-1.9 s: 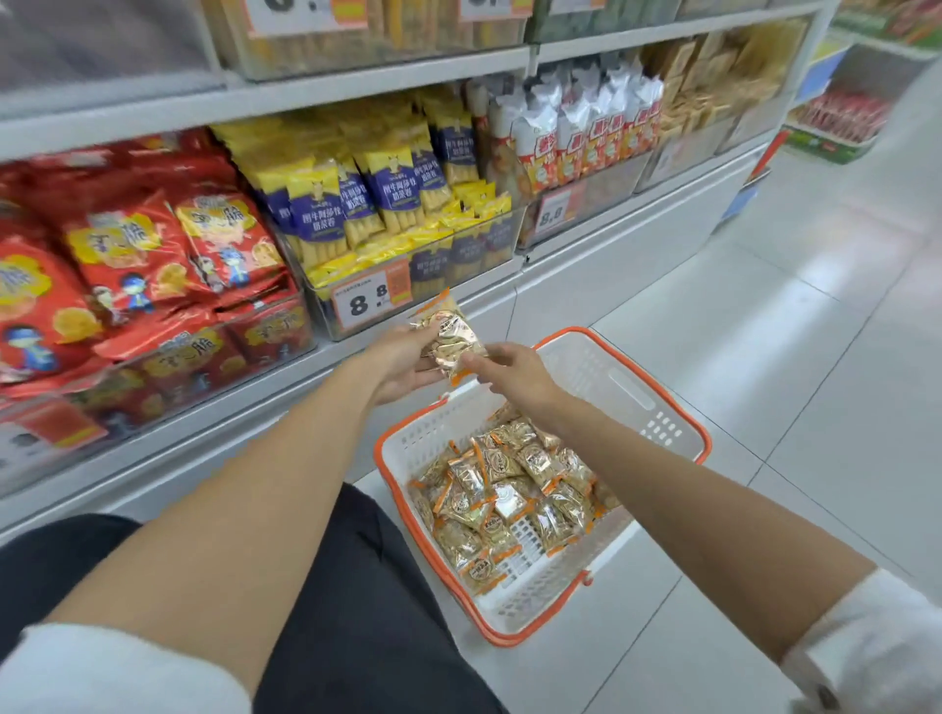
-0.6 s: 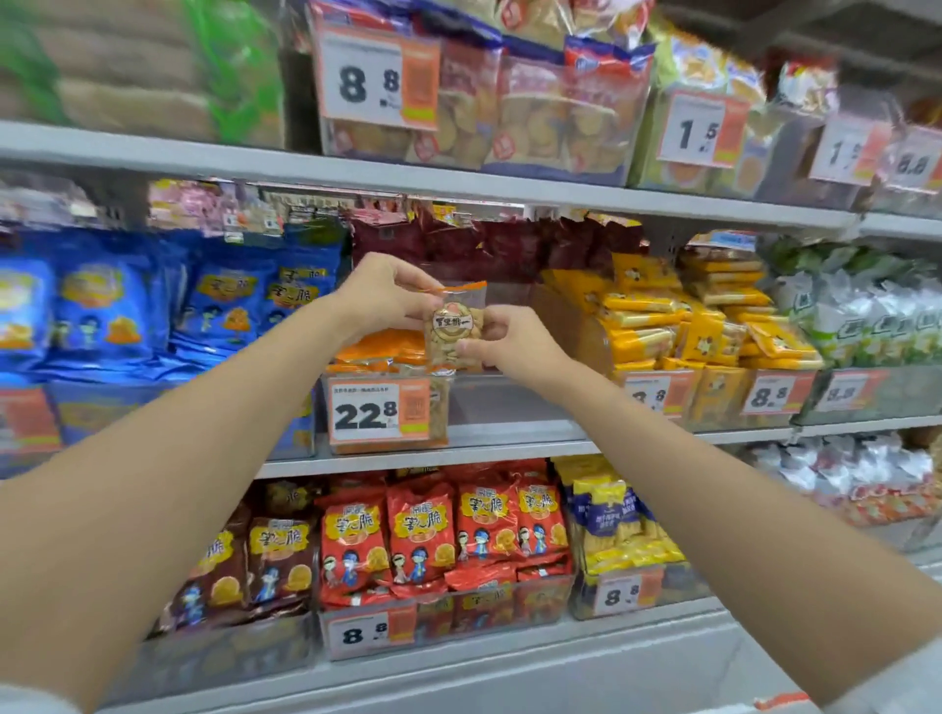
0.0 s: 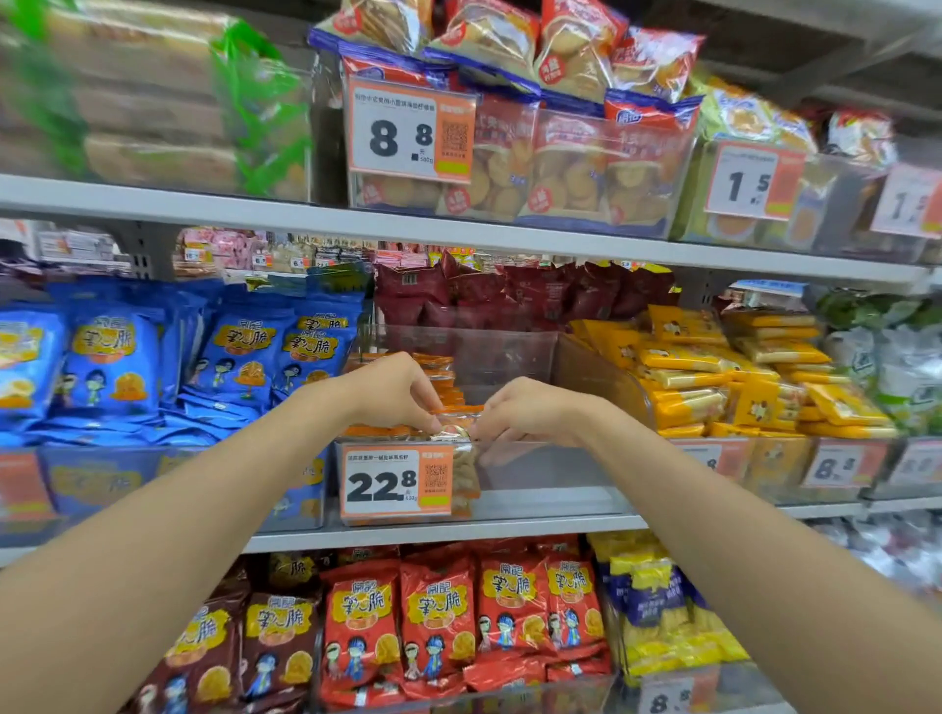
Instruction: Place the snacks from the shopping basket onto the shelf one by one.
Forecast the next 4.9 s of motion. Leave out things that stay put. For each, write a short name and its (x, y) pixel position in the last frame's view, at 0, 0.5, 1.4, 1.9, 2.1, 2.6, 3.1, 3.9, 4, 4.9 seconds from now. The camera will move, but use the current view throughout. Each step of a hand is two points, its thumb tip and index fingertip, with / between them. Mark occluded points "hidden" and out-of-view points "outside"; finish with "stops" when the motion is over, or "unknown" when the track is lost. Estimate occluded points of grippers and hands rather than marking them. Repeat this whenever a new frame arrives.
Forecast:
left hand: (447, 429)/(446, 417) (440, 427)/(426, 447) (411, 404)/(429, 396) (464, 397)/(467, 392) (562, 463)/(566, 459) outside outside outside outside outside
right hand: (473, 436)/(479, 445) (467, 437)/(470, 464) (445, 378)/(456, 450) (546, 390)/(534, 403) (607, 460)/(604, 461) outside outside outside outside outside

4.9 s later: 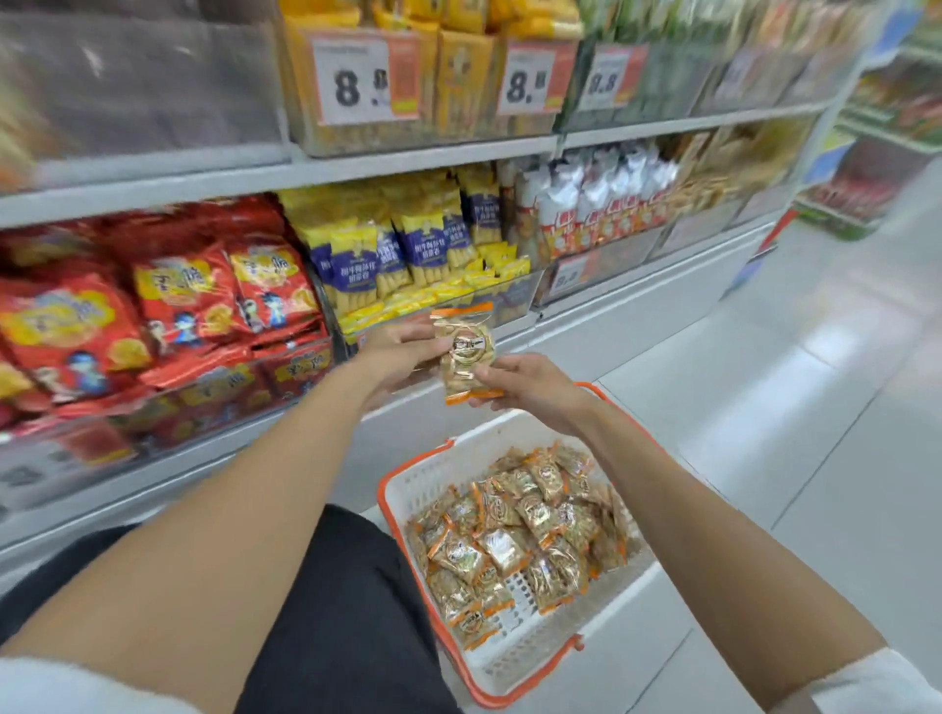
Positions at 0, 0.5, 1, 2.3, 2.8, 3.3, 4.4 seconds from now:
orange-edged clear snack packet: (467, 353) (280, 53) outside (45, 22) (54, 32) stops
left hand: (453, 344)/(444, 336) outside/(255, 8) outside outside outside outside (462, 342)/(468, 347)
right hand: (474, 375)/(468, 384) (299, 104)/(297, 104) outside (101, 45)/(93, 33) (99, 54)/(102, 67) (120, 23)/(121, 26) (514, 375)/(514, 368)

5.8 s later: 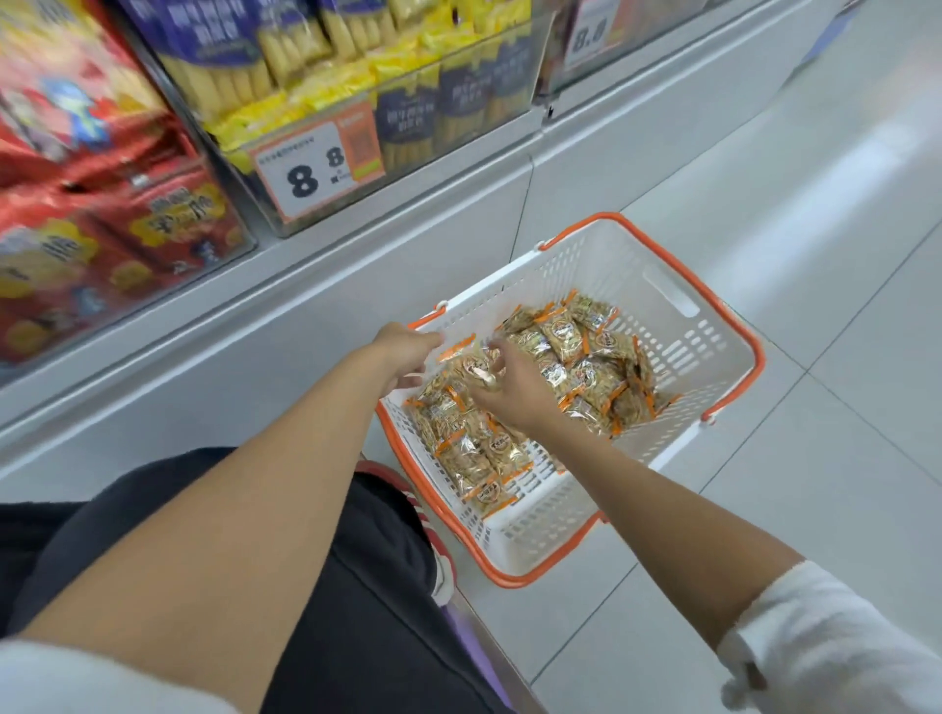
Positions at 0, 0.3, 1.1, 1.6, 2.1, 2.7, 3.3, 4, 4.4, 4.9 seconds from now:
orange-edged clear snack packet: (477, 368) (429, 257) hidden hidden outside outside outside outside stops
left hand: (446, 334)/(431, 343) (404, 247)/(409, 237) unknown
right hand: (467, 389)/(490, 344) (430, 283)/(439, 275) unknown

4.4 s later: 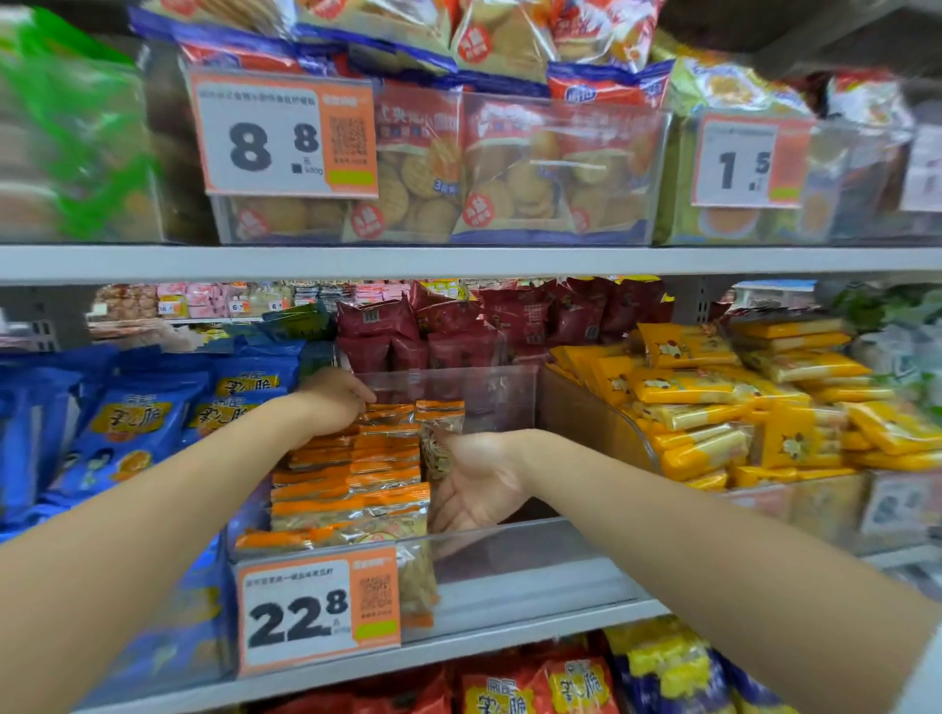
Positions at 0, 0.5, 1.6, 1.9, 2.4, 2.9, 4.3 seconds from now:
orange-edged clear snack packet: hidden hidden hidden hidden outside outside (454, 420)
left hand: (354, 397)/(375, 399) (352, 409)/(372, 406) outside outside outside outside (433, 383)/(437, 384)
right hand: (418, 441)/(422, 532) (459, 429)/(461, 471) outside outside outside outside (463, 444)/(472, 439)

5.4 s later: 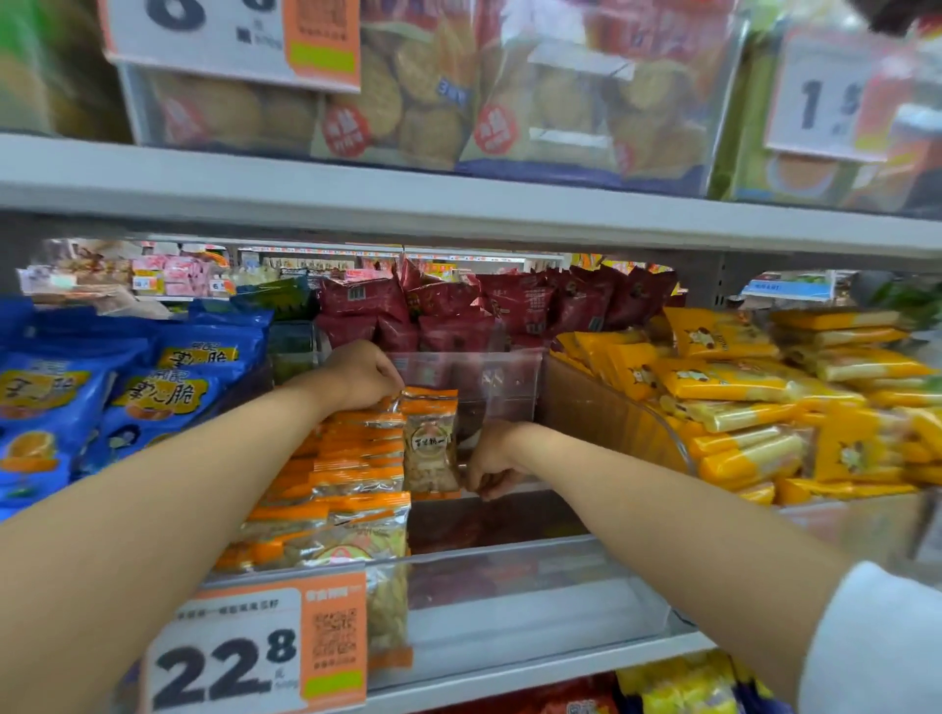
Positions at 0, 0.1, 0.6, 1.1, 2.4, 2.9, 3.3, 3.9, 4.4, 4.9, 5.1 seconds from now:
orange-edged clear snack packet: outside outside outside outside outside outside outside (523, 416) (437, 457) stops
left hand: (402, 382)/(406, 387) (401, 377)/(405, 388) (552, 498)/(553, 505) outside outside outside outside (464, 407)/(468, 402) (420, 396)/(426, 391) (418, 421)/(422, 411) (417, 420)/(420, 416)
right hand: (471, 490)/(472, 481) (467, 474)/(469, 468) (659, 524)/(684, 525) outside outside outside outside (524, 448)/(532, 433) (452, 488)/(449, 475) (433, 482)/(446, 471) (445, 492)/(442, 473)

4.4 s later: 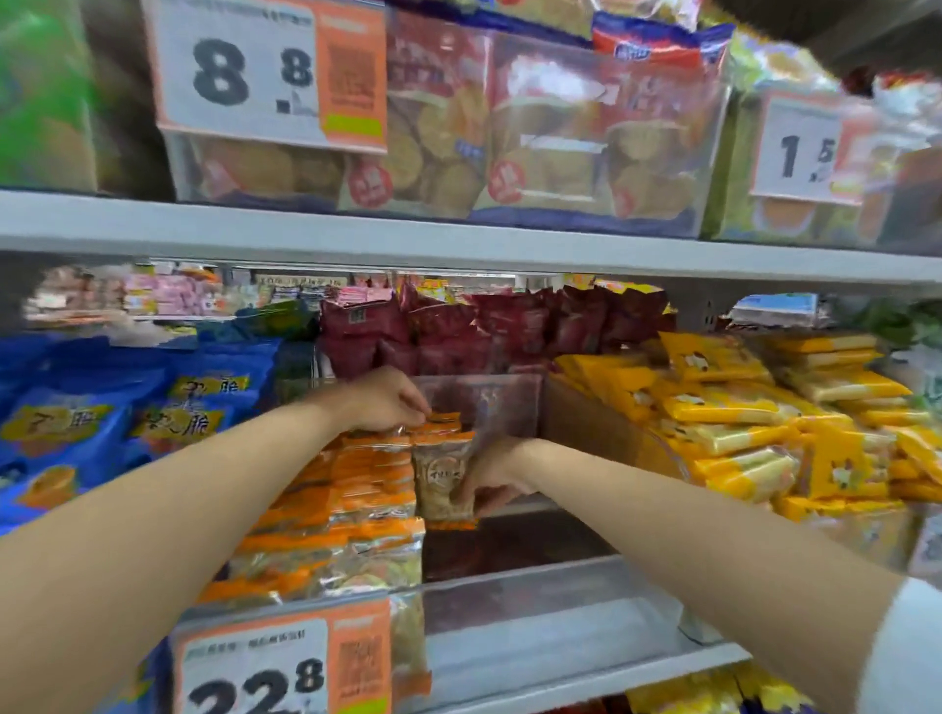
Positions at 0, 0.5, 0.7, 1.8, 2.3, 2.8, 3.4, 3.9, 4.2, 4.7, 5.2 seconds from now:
orange-edged clear snack packet: (445, 478) (439, 476) (439, 476) (457, 494) stops
left hand: (426, 418)/(431, 412) (424, 442)/(427, 432) (423, 442)/(426, 437) (451, 416)/(446, 417) outside outside outside outside outside outside outside
right hand: (458, 509)/(455, 495) (439, 503)/(451, 492) (451, 512)/(447, 493) (506, 433)/(502, 428) outside outside outside outside outside outside outside

